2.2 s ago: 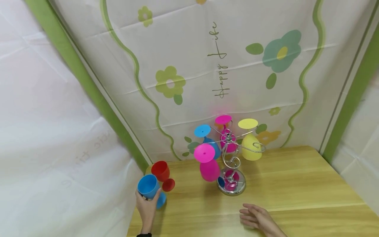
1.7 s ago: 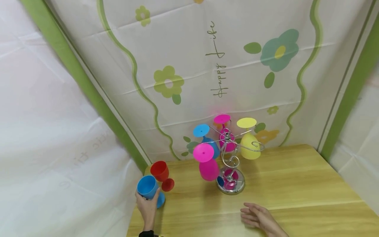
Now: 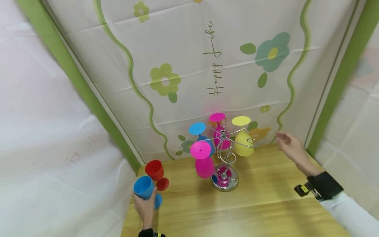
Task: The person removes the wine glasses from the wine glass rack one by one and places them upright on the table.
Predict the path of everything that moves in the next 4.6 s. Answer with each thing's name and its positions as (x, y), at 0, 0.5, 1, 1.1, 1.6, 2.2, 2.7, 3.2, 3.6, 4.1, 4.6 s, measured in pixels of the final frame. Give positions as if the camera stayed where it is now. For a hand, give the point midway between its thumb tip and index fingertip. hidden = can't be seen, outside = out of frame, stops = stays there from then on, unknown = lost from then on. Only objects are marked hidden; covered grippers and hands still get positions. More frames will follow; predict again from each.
right hand: (278, 137) (235, 122) (202, 149) (200, 155) (198, 157) (198, 156) (200, 156) (199, 156) (197, 155) (198, 153) (203, 153)

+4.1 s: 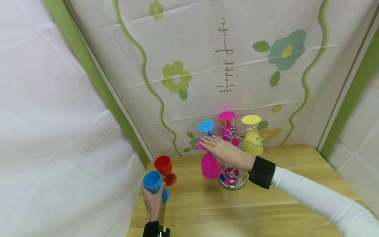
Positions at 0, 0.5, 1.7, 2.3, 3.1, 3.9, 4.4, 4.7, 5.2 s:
pink plastic wine glass: (210, 161) (214, 163) (210, 162) (210, 160) (214, 162) (218, 164) (219, 168) (217, 171) (212, 172)
right hand: (206, 150) (212, 150) (203, 151) (205, 148) (211, 145) (215, 150) (214, 153) (211, 155) (204, 157)

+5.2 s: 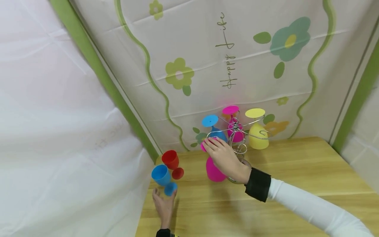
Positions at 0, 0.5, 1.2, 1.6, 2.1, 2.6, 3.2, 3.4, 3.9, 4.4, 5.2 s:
pink plastic wine glass: (214, 165) (208, 163) (198, 171) (203, 182) (210, 181) (215, 174) (217, 179) (213, 177) (188, 176) (184, 174) (181, 174)
left hand: (165, 191) (169, 193) (172, 192) (177, 191) (193, 184) (214, 181) (218, 177) (213, 176) (187, 176) (182, 175) (179, 175)
right hand: (207, 151) (201, 147) (200, 150) (210, 158) (227, 166) (229, 177) (226, 187) (228, 187) (246, 188) (278, 157) (231, 124)

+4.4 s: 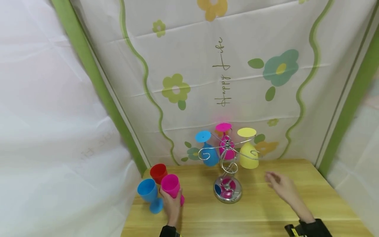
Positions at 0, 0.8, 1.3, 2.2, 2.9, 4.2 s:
left hand: (171, 189) (167, 189) (166, 190) (168, 195) (169, 197) (170, 197)
right hand: (267, 176) (224, 140) (226, 139) stops

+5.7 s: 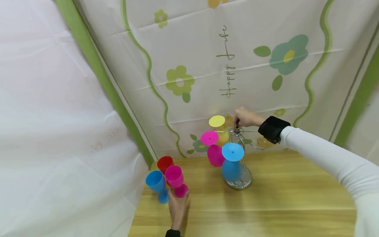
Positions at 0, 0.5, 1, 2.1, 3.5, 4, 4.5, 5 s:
left hand: (178, 191) (177, 196) (164, 189) (238, 156) (238, 152) (241, 154) (236, 157) (231, 154)
right hand: (237, 126) (255, 125) (307, 158) (301, 191) (303, 196) (302, 197) (300, 199) (299, 200)

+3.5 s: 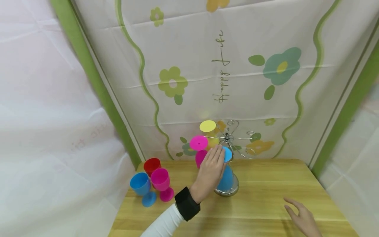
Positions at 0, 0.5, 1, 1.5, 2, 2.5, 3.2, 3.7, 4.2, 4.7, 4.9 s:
blue plastic wine glass: (225, 172) (225, 174) (219, 175) (218, 173) (219, 173) (220, 173) (224, 172) (225, 178) (218, 185) (216, 194) (217, 190)
left hand: (227, 158) (230, 160) (225, 163) (220, 160) (225, 157) (227, 155) (232, 156) (232, 164) (215, 168) (196, 179) (195, 187)
right hand: (287, 204) (286, 206) (284, 207) (282, 208) (283, 210) (283, 211) (282, 212) (281, 212) (277, 209) (269, 204) (259, 201)

